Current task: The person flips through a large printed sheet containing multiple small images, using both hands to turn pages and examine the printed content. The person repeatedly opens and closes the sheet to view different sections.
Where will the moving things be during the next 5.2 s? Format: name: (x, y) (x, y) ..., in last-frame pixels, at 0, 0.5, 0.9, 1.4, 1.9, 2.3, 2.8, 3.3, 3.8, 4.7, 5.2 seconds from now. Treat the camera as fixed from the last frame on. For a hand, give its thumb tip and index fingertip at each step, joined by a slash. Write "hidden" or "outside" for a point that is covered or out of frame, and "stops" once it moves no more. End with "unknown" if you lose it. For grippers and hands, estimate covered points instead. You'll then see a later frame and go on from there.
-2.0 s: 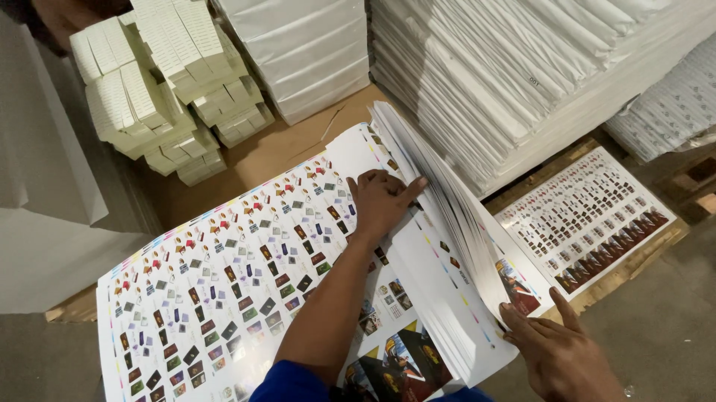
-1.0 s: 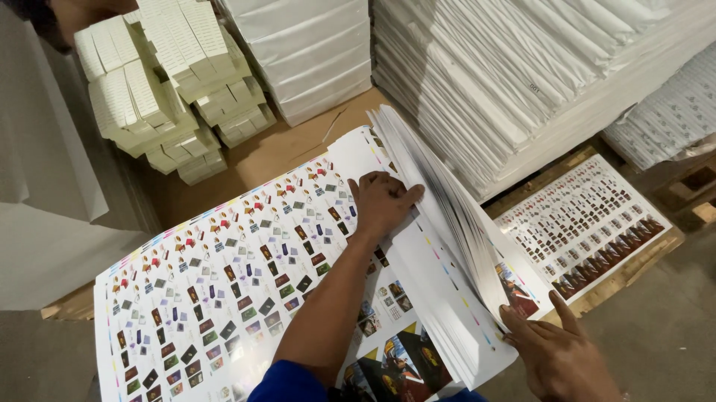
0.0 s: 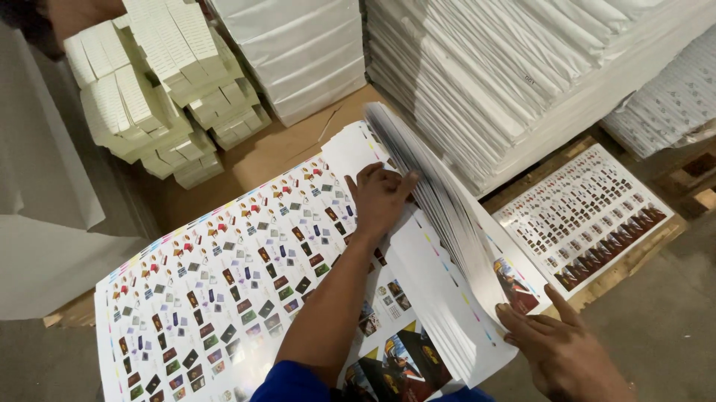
left hand: (418, 176)/(407, 201) (423, 183)/(402, 207) (420, 182)/(401, 206) (409, 196)/(420, 183) (406, 172)/(406, 196) (420, 182)/(402, 204) (420, 184)/(400, 206) (408, 190)/(381, 169) (396, 176)/(408, 181) (421, 184)/(400, 203) (410, 193)/(376, 148)
right hand: (518, 339)/(500, 314) (522, 333)/(503, 309) (516, 336)/(505, 305) (526, 307)/(522, 295) (519, 342)/(501, 313) (514, 342)/(502, 314) (514, 341)/(501, 309) (520, 338)/(503, 310) (514, 332)/(506, 304) (514, 338)/(501, 312) (507, 337)/(504, 308)

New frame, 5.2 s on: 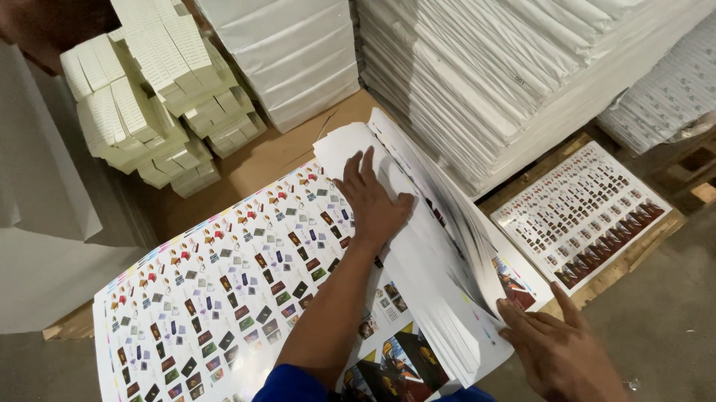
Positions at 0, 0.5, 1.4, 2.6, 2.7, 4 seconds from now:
left hand: (406, 195)/(370, 151) (391, 169)/(400, 190) (415, 181)/(395, 203) (416, 183)/(397, 206) (417, 184)/(396, 206) (393, 184)/(406, 195)
right hand: (506, 336)/(502, 307) (508, 345)/(500, 314) (514, 337)/(501, 313) (513, 340)/(498, 313) (517, 339)/(500, 314) (525, 324)/(514, 290)

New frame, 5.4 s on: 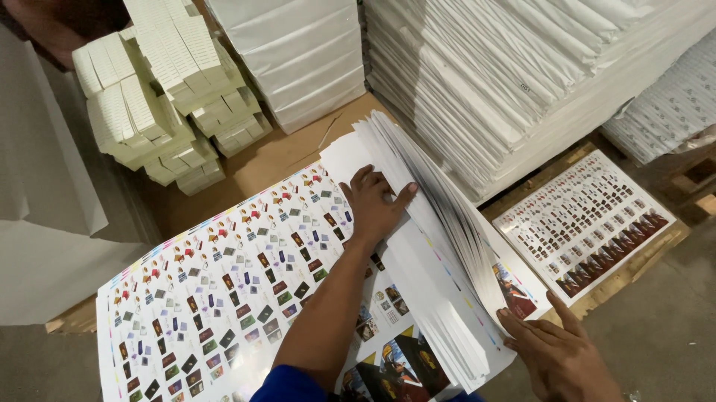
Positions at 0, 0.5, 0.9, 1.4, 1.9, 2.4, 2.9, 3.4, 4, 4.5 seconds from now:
left hand: (416, 188)/(394, 207) (399, 197)/(410, 201) (411, 180)/(399, 204) (420, 188)/(395, 209) (419, 188)/(399, 206) (404, 192)/(409, 200) (420, 186)/(400, 204) (421, 188)/(401, 206) (410, 195)/(384, 171) (395, 187)/(407, 195)
right hand: (515, 345)/(502, 320) (533, 312)/(543, 304) (508, 348)/(498, 322) (520, 346)/(501, 322) (515, 346)/(501, 318) (535, 315)/(535, 292) (523, 348)/(500, 318) (522, 346)/(503, 320) (519, 350)/(499, 320) (533, 318)/(543, 301)

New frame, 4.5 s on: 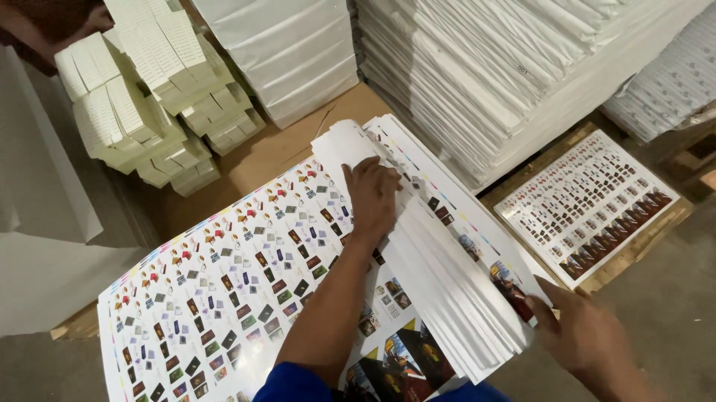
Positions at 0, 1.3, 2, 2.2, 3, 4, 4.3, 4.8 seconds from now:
left hand: (388, 179)/(401, 186) (410, 177)/(392, 204) (394, 169)/(399, 186) (414, 177)/(393, 197) (415, 179)/(393, 198) (401, 169)/(396, 195) (412, 177)/(395, 202) (413, 177)/(392, 202)
right hand: (534, 303)/(543, 285) (519, 332)/(503, 308) (524, 334)/(503, 309) (517, 336)/(497, 315) (528, 333)/(505, 317) (515, 336)/(498, 316) (516, 338)/(500, 319) (522, 334)/(503, 317)

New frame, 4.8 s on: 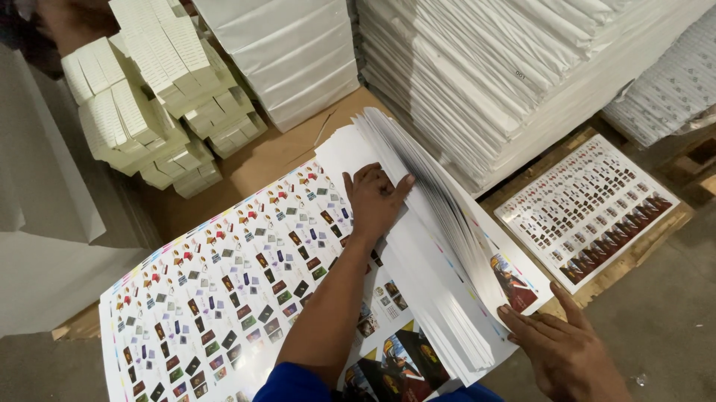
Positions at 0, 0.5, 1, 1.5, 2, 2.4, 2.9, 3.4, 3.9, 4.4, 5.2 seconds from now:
left hand: (414, 180)/(393, 205) (411, 184)/(393, 204) (401, 193)/(379, 159) (392, 181)/(403, 187) (411, 178)/(395, 199) (412, 180)/(393, 201) (411, 180)/(394, 204) (406, 185)/(392, 201) (403, 201)/(414, 177) (398, 191)/(406, 202) (414, 183)/(394, 209)
right hand: (521, 337)/(502, 321) (521, 339)/(501, 323) (527, 343)/(518, 312) (520, 331)/(509, 315) (519, 336)/(506, 323) (522, 337)/(507, 319) (520, 338)/(507, 320) (520, 336)/(508, 317) (534, 326)/(527, 303) (525, 328)/(516, 304) (525, 336)/(504, 322)

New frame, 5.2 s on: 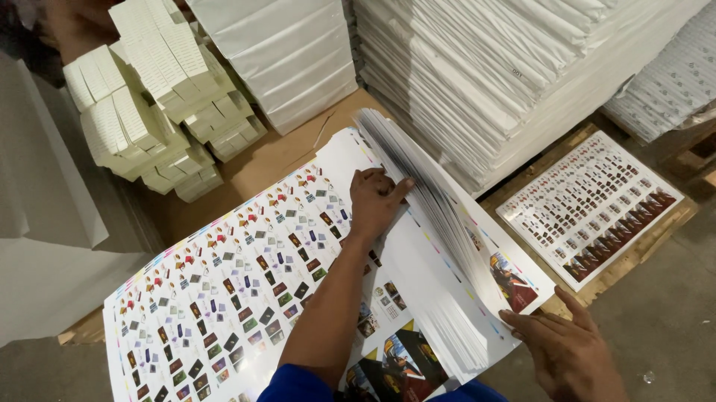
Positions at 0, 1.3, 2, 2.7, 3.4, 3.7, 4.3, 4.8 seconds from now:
right hand: (525, 334)/(504, 319) (529, 340)/(502, 321) (520, 340)/(507, 323) (527, 299)/(528, 282) (519, 330)/(507, 317) stops

